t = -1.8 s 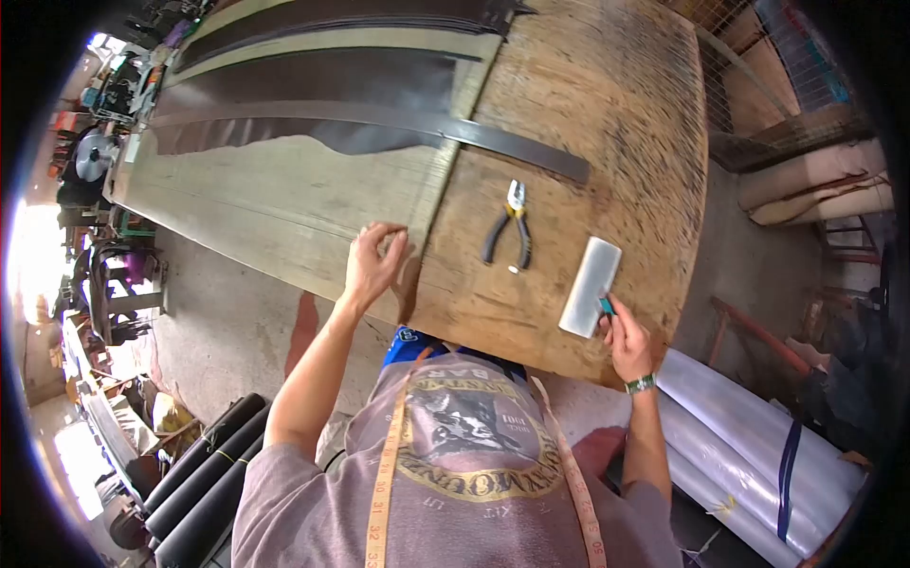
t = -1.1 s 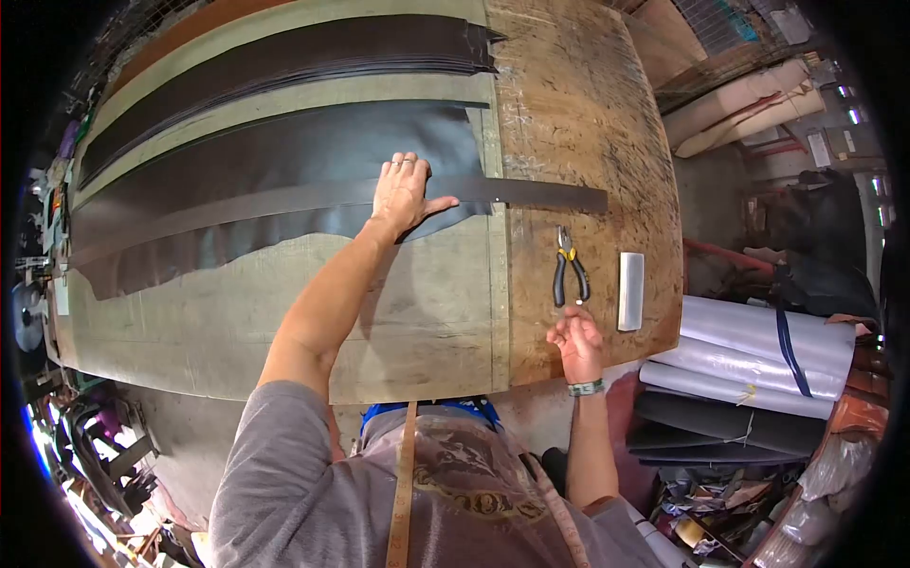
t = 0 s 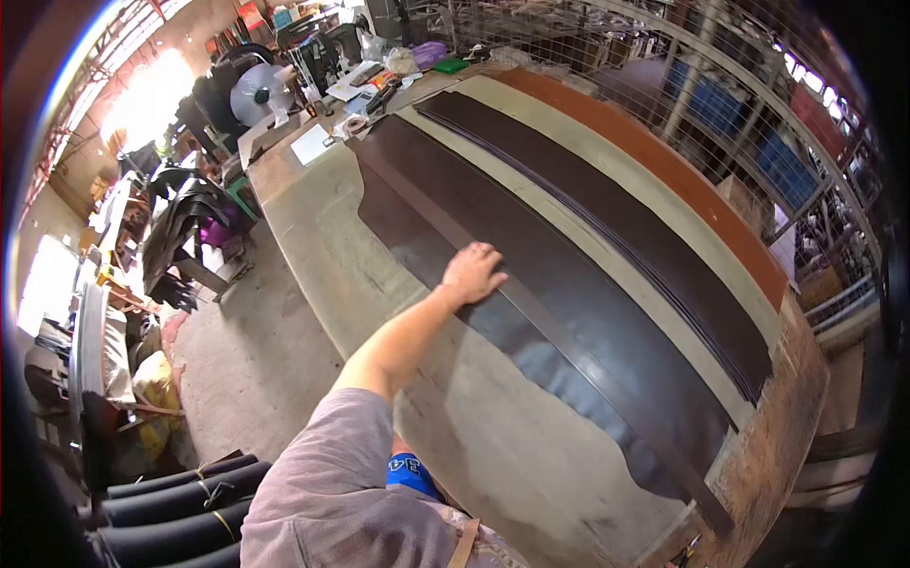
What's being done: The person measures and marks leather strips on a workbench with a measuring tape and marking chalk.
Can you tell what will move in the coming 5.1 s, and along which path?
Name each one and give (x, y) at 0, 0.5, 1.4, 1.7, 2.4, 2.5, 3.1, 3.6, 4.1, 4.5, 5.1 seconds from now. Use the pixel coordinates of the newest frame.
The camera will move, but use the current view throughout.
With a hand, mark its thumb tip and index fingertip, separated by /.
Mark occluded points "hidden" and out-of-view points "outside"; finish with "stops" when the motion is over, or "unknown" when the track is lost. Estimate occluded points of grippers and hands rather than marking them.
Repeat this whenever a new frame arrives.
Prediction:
teal utility knife: (630, 487) (503, 208) (379, 128) (378, 128) (410, 154) (434, 175) (514, 243) (591, 317) (656, 385) (697, 431) (680, 425)
left hand: (505, 276)/(499, 258) (373, 167)/(360, 151) (373, 166)/(358, 150) (375, 169)/(358, 151) (380, 174)/(360, 150) (381, 175)/(361, 150) (463, 251)/(427, 211) (462, 256)/(430, 222) (599, 389)/(562, 344) (586, 385)/(552, 342) (686, 483)/(667, 459)
right hand: (659, 558)/(667, 566) (476, 191)/(484, 206) (356, 130)/(363, 135) (355, 132)/(362, 136) (386, 158)/(393, 160) (410, 177)/(415, 178) (430, 188)/(436, 189) (564, 316)/(566, 316) (566, 314)/(565, 310) (677, 438)/(678, 435) (678, 438)/(677, 431)

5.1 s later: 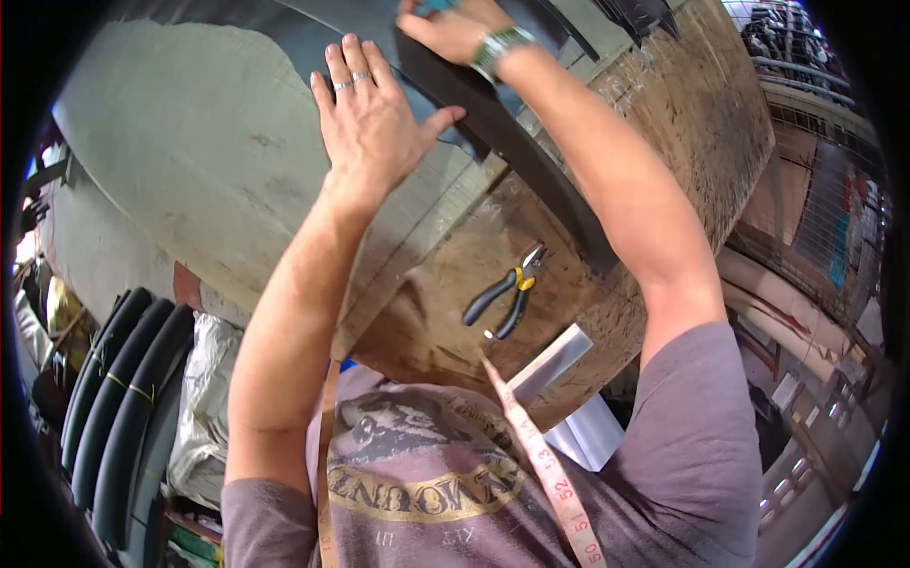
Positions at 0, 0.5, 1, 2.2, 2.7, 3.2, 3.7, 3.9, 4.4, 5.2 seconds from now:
teal utility knife: (431, 6) (619, 216) (623, 198) stops
wide straight dark leather strip: (370, 9) (370, 9) (370, 9) outside outside hidden hidden hidden outside outside
left hand: (455, 106)/(368, 41) (399, 137)/(370, 42) (383, 140)/(346, 49) unknown
right hand: (410, 12)/(414, 7) (618, 221)/(632, 224) (521, 75)/(562, 81) (414, 567)/outside unknown

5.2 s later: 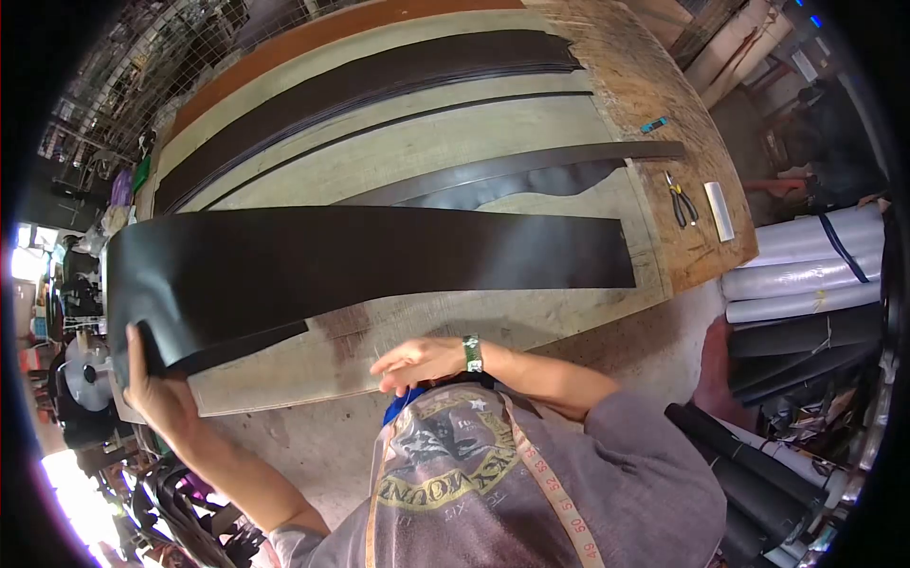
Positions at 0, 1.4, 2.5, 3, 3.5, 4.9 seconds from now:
wide straight dark leather strip: (327, 256) (264, 66) (291, 126) (335, 108) (360, 98) (340, 84)
left hand: (128, 335)/(135, 319) (111, 179)/(103, 181) (166, 201)/(170, 204) (161, 221)/(163, 218) (161, 218)/(165, 221) (392, 227)/(363, 210)
right hand: (386, 387)/(376, 377) outside (503, 48)/(502, 53) (498, 49)/(504, 53) (511, 58)/(547, 66) (490, 206)/(487, 188)

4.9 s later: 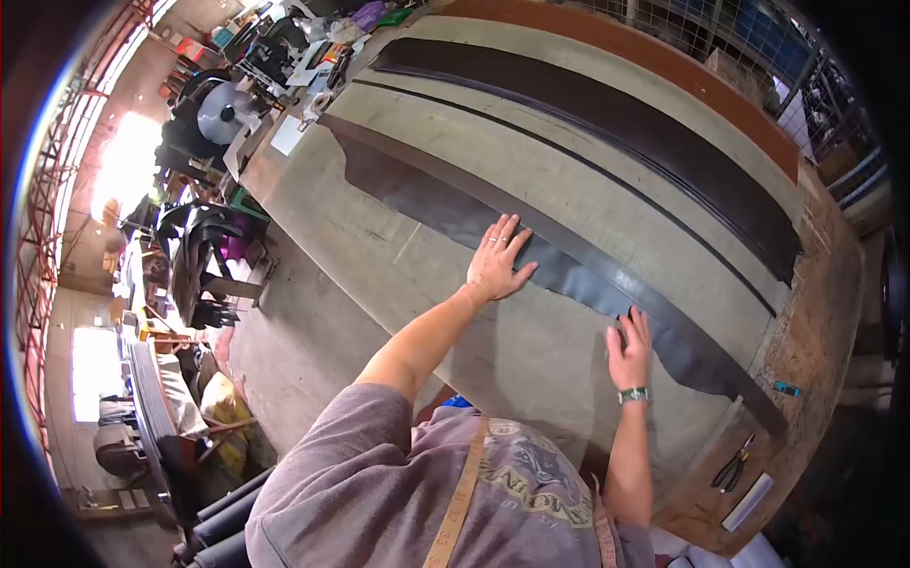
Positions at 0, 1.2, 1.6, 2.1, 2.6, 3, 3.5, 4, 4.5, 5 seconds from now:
long metal ruler: (547, 227) (530, 210) (539, 176) (637, 118) (677, 157) (661, 162) (567, 206) (560, 222) (521, 178) (521, 178)
wavy-edged dark leather piece: (533, 258) (533, 258) (533, 258) (533, 258) (533, 258) (533, 258) (533, 258) (533, 258) (547, 282) (513, 300)
left hand: (535, 264)/(527, 229) (529, 264)/(520, 229) (525, 261)/(511, 225) (470, 239)/(466, 213) (410, 173)/(400, 153) (429, 196)/(422, 176) (392, 541)/(438, 563) (397, 219)/(390, 212) (383, 181)/(383, 187) (350, 220)/(350, 222)
right hand: (614, 328)/(628, 311) (752, 403)/(760, 377) (863, 390)/(866, 351) unknown

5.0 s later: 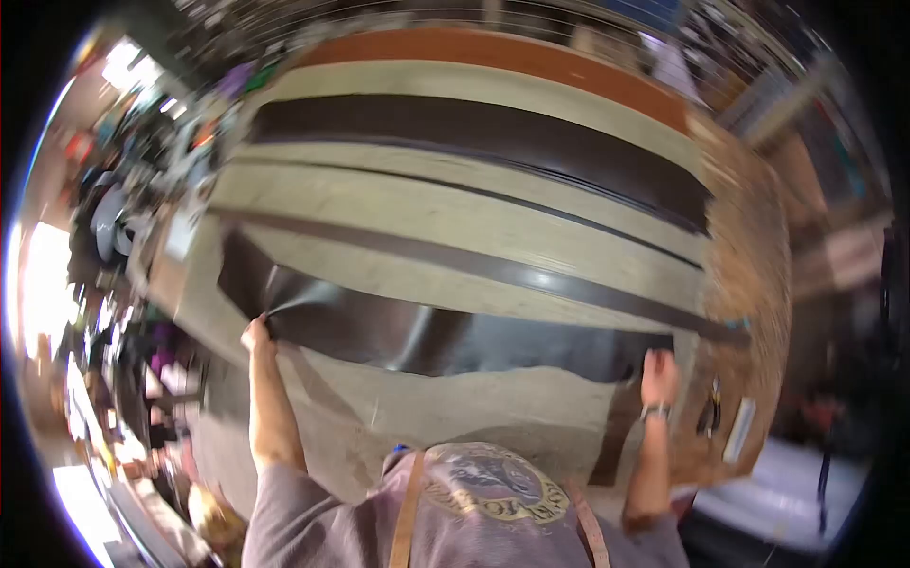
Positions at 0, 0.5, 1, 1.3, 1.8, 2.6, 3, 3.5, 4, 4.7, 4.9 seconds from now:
wavy-edged dark leather piece: (441, 341) (381, 355) (319, 296) (328, 296) (358, 326) (416, 348) (420, 349) (428, 352) (437, 352) (426, 341) (426, 341)
left hand: (263, 313)/(263, 314) (213, 378)/(216, 369) (140, 328)/(146, 316) (174, 302)/(178, 297) (194, 299)/(199, 295) (199, 266)/(210, 269) (199, 271)/(200, 269) (192, 275)/(193, 271) (296, 376)/(295, 361) outside/(369, 566) outside
right hand: (648, 352)/(653, 355) (553, 374)/(521, 389) (517, 345)/(538, 356) (554, 345)/(574, 364) (568, 338)/(578, 335) (617, 423)/(632, 431) (629, 417)/(637, 425) (634, 420)/(641, 425) (706, 435)/(709, 434) (710, 429)/(708, 431) (722, 442)/(717, 437)

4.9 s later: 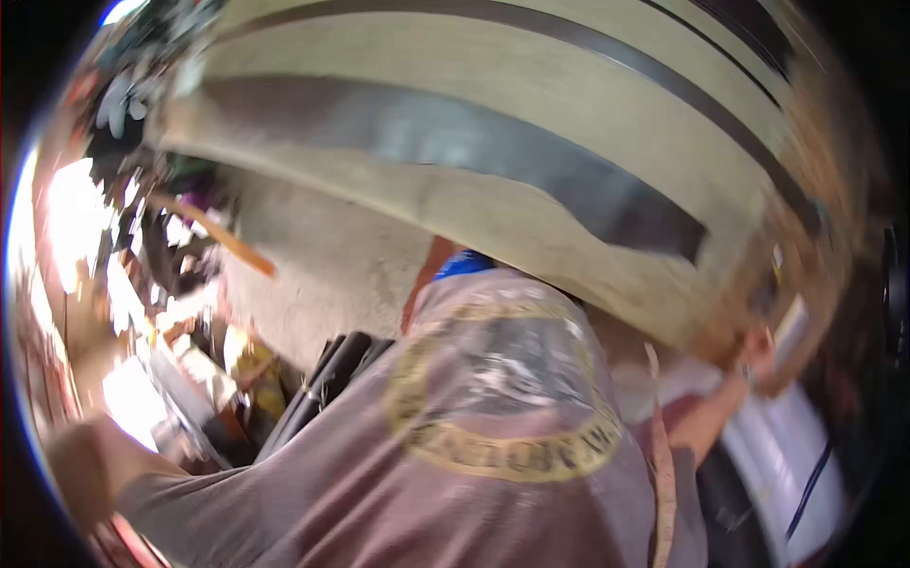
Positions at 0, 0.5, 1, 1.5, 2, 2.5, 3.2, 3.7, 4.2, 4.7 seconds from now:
orange measuring tape: (661, 454) (123, 93) (352, 175) (305, 162) (320, 136) (285, 130) (281, 110) (391, 136) (424, 145) (417, 144)
left hand: (201, 409)/(203, 386) (142, 191)/(159, 155) (314, 177)/(325, 164) (264, 154)/(276, 145) (238, 117)/(241, 120) (212, 118)/(215, 121) (212, 104)/(208, 108) (221, 98)/(217, 104) stops
right hand: (767, 338)/(763, 329) (769, 307)/(771, 278) (410, 209)/(421, 217) (340, 188)/(347, 190) (584, 261)/(594, 294) (548, 225)/(562, 231) (541, 196)/(552, 199) (646, 266)/(655, 281) (674, 268)/(689, 275) (677, 265)/(689, 275)

